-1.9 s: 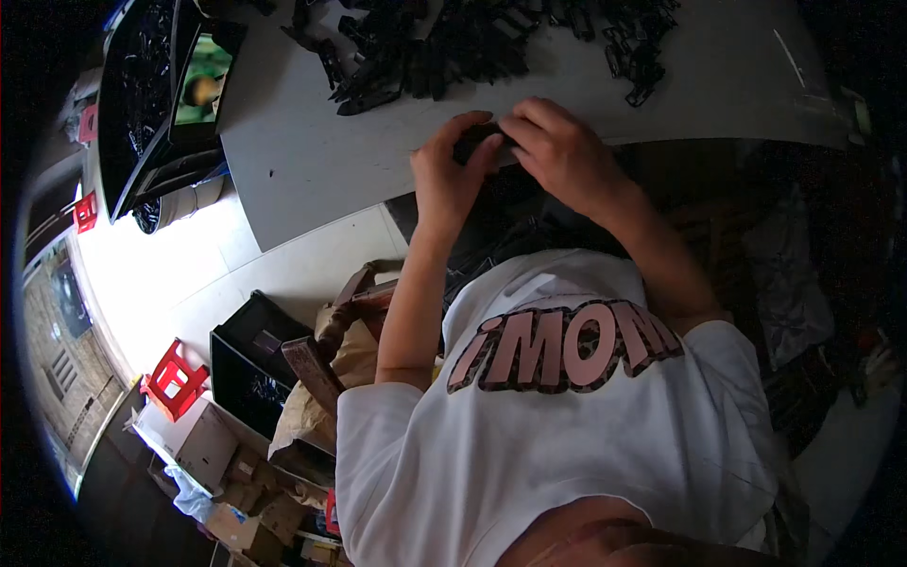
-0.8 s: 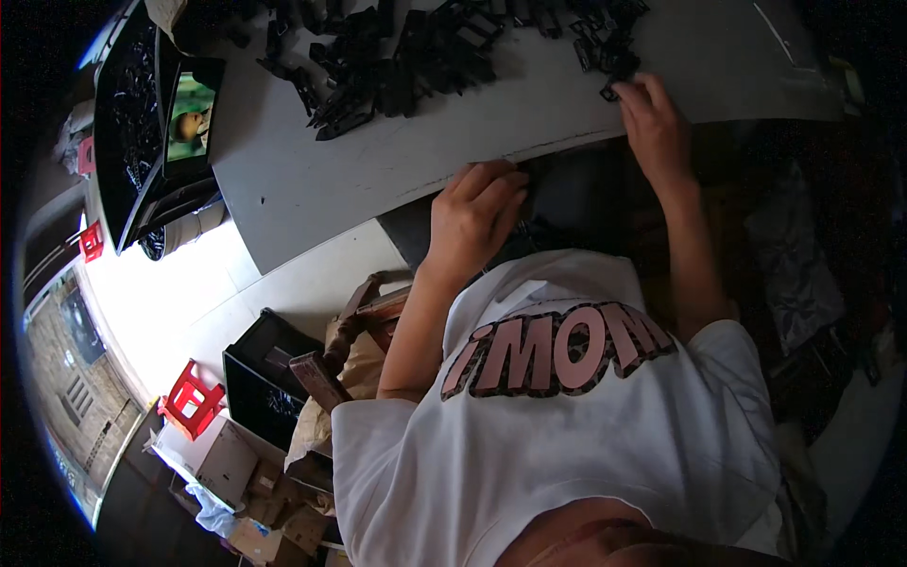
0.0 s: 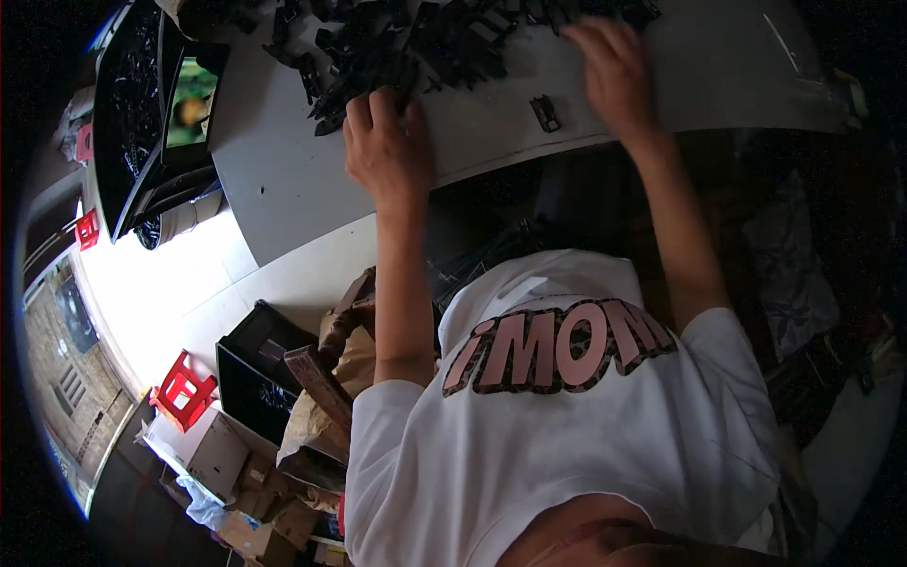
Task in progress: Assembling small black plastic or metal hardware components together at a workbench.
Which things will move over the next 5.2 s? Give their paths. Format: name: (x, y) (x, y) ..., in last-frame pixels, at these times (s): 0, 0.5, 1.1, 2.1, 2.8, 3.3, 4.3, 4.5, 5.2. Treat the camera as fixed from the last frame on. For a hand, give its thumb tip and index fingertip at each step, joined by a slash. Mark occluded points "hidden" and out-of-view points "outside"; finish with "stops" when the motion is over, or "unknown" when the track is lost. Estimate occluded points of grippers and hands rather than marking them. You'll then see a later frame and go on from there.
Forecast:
long black lever: (402, 94) (415, 123) (474, 136) (472, 146) hidden hidden hidden hidden hidden
black slotted frame: hidden (569, 57) (561, 118) hidden hidden hidden hidden hidden hidden
small black clip: hidden hidden hidden hidden hidden (607, 61) (521, 103) (533, 102) (537, 84)
left hand: (406, 107)/(396, 95) (416, 133)/(406, 113) (473, 153)/(467, 128) (486, 150)/(480, 128) (388, 142)/(389, 131) (391, 92)/(372, 80) (433, 142)/(433, 127) (435, 142)/(434, 128) (457, 142)/(451, 126)
right hand: (567, 51)/(572, 37) (561, 65)/(564, 43) (549, 119)/(559, 93) (504, 156)/(492, 128) (591, 46)/(590, 36) (594, 58)/(612, 54) (551, 114)/(520, 88) (535, 113)/(517, 90) (561, 80)/(547, 54)

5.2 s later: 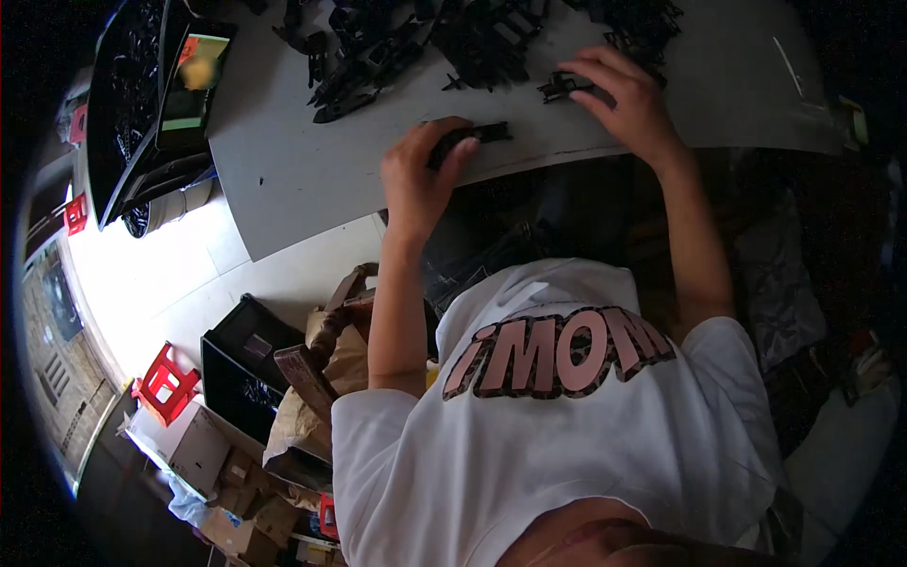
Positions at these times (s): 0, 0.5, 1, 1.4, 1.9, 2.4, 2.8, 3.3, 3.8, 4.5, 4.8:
small black clip: (553, 89) (520, 118) hidden hidden hidden hidden hidden hidden hidden hidden hidden
long black lever: (472, 136) (475, 133) (475, 135) (488, 138) (446, 158) hidden hidden hidden hidden hidden hidden
black slotted frame: (582, 85) (540, 123) (519, 137) (522, 141) hidden hidden hidden hidden hidden hidden hidden
small black clip: hidden hidden hidden hidden hidden (593, 93) (576, 94) (576, 94) (576, 94) (516, 128) hidden
long black lever: hidden hidden hidden hidden (347, 105) (350, 104) (364, 121) (421, 126) (463, 141) (472, 139) (478, 142)
black slotted frame: hidden hidden hidden hidden hidden hidden hidden (596, 28) (580, 46) (540, 136) (517, 141)
left hand: (467, 141)/(463, 125) (483, 139)/(474, 121) (485, 131)/(476, 111) (498, 147)/(496, 119) (469, 144)/(464, 139) (349, 125)/(332, 104) (366, 138)/(345, 129) (426, 139)/(403, 129) (457, 154)/(454, 128) (485, 150)/(485, 120) (491, 148)/(490, 119)
right hand: (576, 88)/(566, 60) (536, 130)/(525, 102) (519, 146)/(502, 118) (516, 161)/(519, 141) (604, 44)/(609, 35) (578, 83)/(576, 72) (559, 16)/(550, 5) (604, 39)/(605, 33) (573, 50)/(581, 30) (531, 140)/(525, 110) (519, 150)/(505, 119)

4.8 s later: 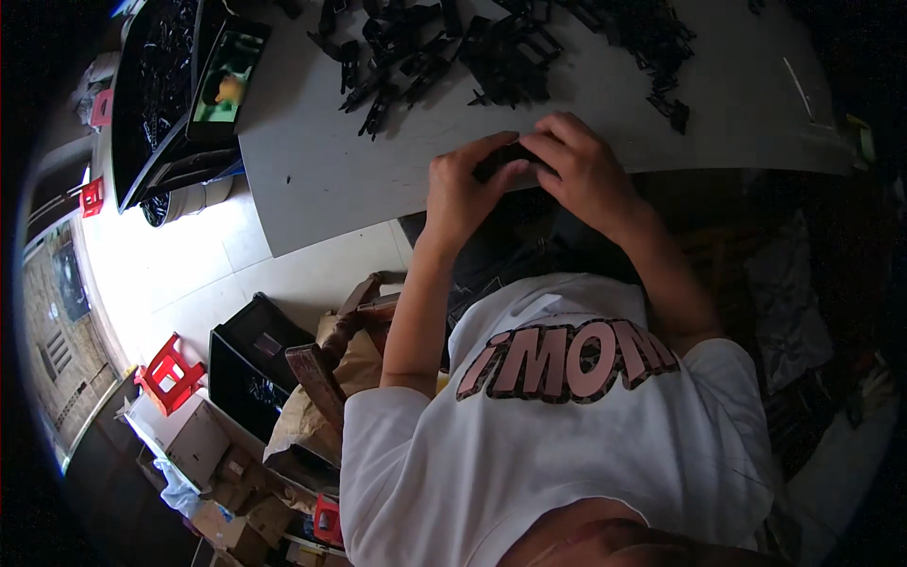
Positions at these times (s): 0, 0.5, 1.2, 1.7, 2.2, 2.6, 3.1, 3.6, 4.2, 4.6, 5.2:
long black lever: (499, 157) (534, 209) hidden hidden hidden hidden hidden hidden hidden hidden hidden
black slotted frame: (536, 157) (572, 209) hidden hidden hidden hidden hidden hidden hidden hidden hidden
small black clip: hidden hidden (629, 107) (590, 114) (590, 114) (590, 114) (590, 114) (584, 111) hidden hidden hidden
long black lever: hidden hidden hidden (445, 97) (490, 132) (495, 134) (495, 138) (499, 144) (498, 148) (505, 153) (498, 165)
black slotted frame: hidden hidden hidden hidden hidden hidden (614, 86) (603, 117) (537, 151) (540, 159) hidden
left hand: (511, 164)/(511, 136) (537, 206)/(552, 190) (486, 141)/(487, 123) (451, 108)/(433, 75) (493, 136)/(489, 119) (497, 143)/(494, 126) (493, 149)/(490, 123) (494, 156)/(494, 131) (507, 160)/(507, 133) (512, 162)/(514, 134) (515, 160)/(513, 156)
right hand: (537, 166)/(525, 136) (554, 223)/(563, 216) (639, 115)/(644, 103) (545, 47)/(552, 29) (575, 47)/(577, 23) (588, 33)/(586, 22) (622, 83)/(628, 94) (592, 119)/(597, 95) (533, 161)/(527, 131) (533, 174)/(541, 159) (659, 123)/(674, 100)

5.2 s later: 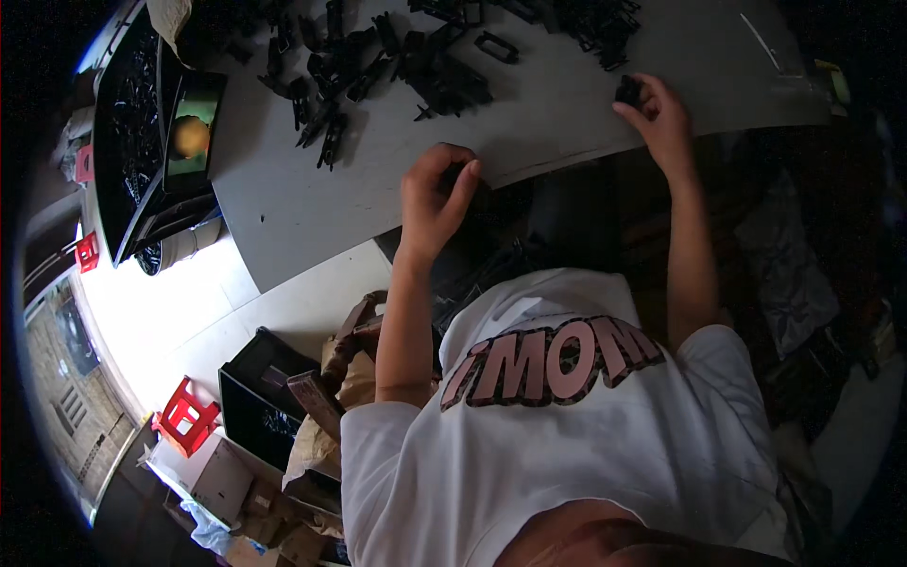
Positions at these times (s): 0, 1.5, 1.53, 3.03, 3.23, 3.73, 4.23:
small black clip: (628, 92) (543, 131) (543, 131) (507, 152) (515, 151) hidden hidden
black slotted frame: (496, 47) (490, 46) (483, 46) (516, 151) (522, 151) (516, 168) hidden
long black lever: (332, 140) (332, 140) (332, 140) (467, 166) (469, 164) (477, 169) (401, 191)
left hand: (472, 166)/(469, 163) (483, 140)/(480, 120) (468, 138)/(464, 119) (485, 176)/(485, 143) (487, 171)/(485, 139) (500, 171)/(490, 144) (405, 162)/(404, 169)
right hand: (618, 102)/(630, 77) (487, 53)/(484, 27) (481, 51)/(482, 31) (532, 159)/(519, 132) (538, 159)/(525, 132) (524, 177)/(514, 147) (489, 33)/(484, 26)

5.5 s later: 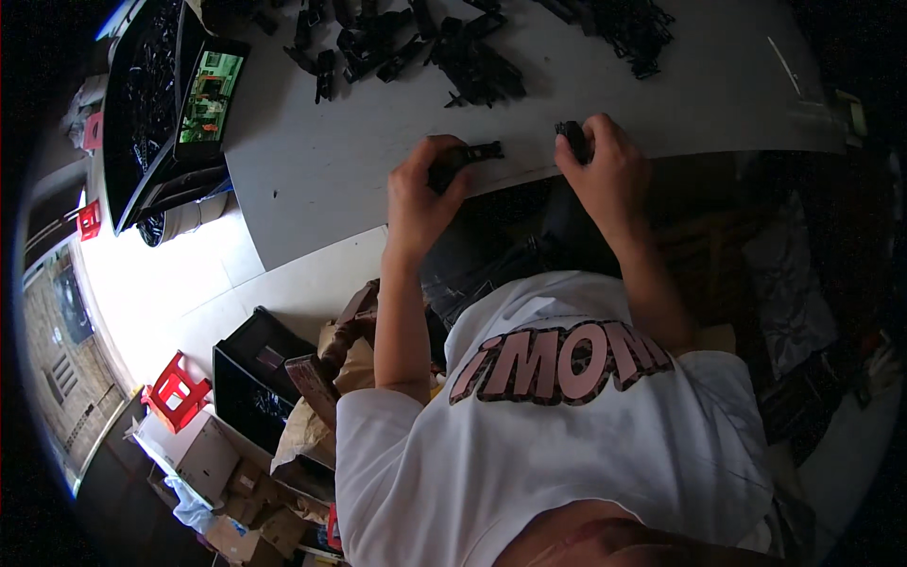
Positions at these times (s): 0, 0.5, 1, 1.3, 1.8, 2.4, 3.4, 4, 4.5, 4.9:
small black clip: (572, 139) (567, 140) (569, 135) (563, 138) (520, 148) hidden hidden hidden hidden hidden
long black lever: (465, 156) (467, 154) (468, 152) (465, 154) (476, 159) (497, 162) (539, 193) hidden hidden hidden
black slotted frame: hidden (623, 103) (581, 142) (569, 146) (537, 153) (530, 164) hidden hidden hidden hidden
bunch of black levers: (478, 68) (478, 68) (478, 68) (478, 68) (478, 68) (478, 68) (478, 68) (427, 59) (429, 60) (411, 85)
small black clip: hidden hidden hidden hidden hidden hidden hidden (615, 59) (550, 99) (554, 103)
left hand: (466, 170)/(456, 144) (469, 167)/(457, 141) (468, 165)/(456, 141) (467, 170)/(456, 145) (486, 169)/(480, 138) (496, 159)/(497, 133) (528, 205)/(535, 174) (468, 106)/(469, 75) (445, 85)/(445, 47) (421, 116)/(404, 84)
right hand: (561, 138)/(586, 138) (616, 111)/(622, 86) (562, 134)/(581, 116) (555, 142)/(578, 118) (529, 162)/(521, 133) (527, 175)/(514, 140) (558, 190)/(567, 182) (603, 51)/(612, 42) (565, 83)/(566, 80) (556, 13)/outside

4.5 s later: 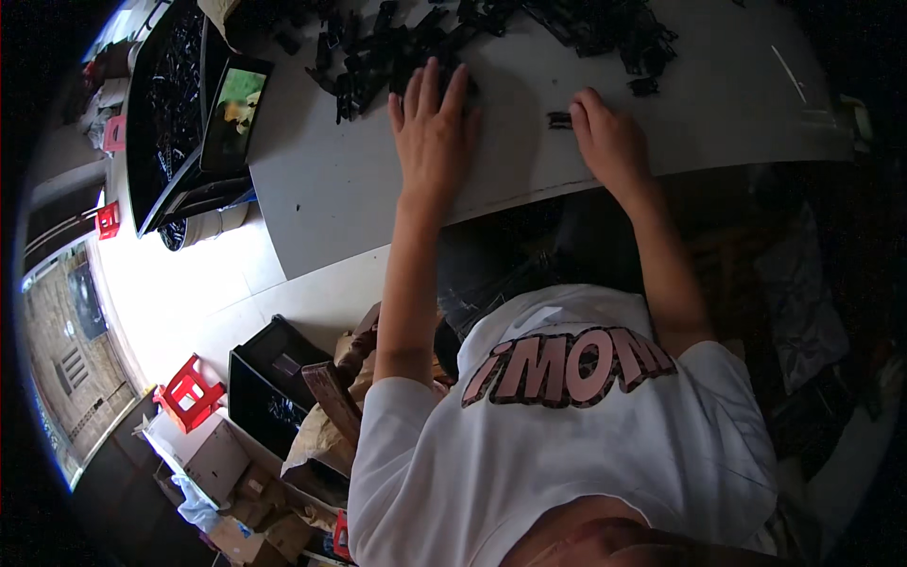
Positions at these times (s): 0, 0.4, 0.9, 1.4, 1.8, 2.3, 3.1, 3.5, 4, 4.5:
bunch of black levers: (448, 82) (431, 107) (420, 92) (408, 103) stops
black slotted frame: hidden hidden (591, 129) (581, 132) (546, 156) (535, 161) (546, 164) hidden hidden hidden
long black lever: hidden hidden hidden (491, 144) (516, 149) (509, 152) (516, 164) hidden hidden hidden
long black lever: hidden (466, 91) (466, 91) (466, 91) (466, 91) (466, 91) (466, 91) (470, 79) (476, 98) (496, 151)
small black clip: hidden hidden hidden hidden hidden hidden hidden (594, 48) (579, 118) (564, 133)
left hand: (463, 106)/(462, 70) (441, 137)/(424, 106) (438, 117)/(429, 105) (491, 143)/(481, 135) (512, 136)/(511, 134) (521, 159)/(510, 133) (513, 167)/(517, 149) (472, 110)/(485, 81) (477, 114)/(482, 90) (496, 158)/(498, 138)
right hand: (577, 104)/(578, 100) (568, 34)/(571, 15) (583, 129)/(572, 106) (579, 133)/(573, 109) (545, 161)/(535, 131) (536, 169)/(523, 140) (543, 177)/(538, 162) (612, 48)/(588, 36) (574, 120)/(579, 97) (565, 21)/(566, 7)

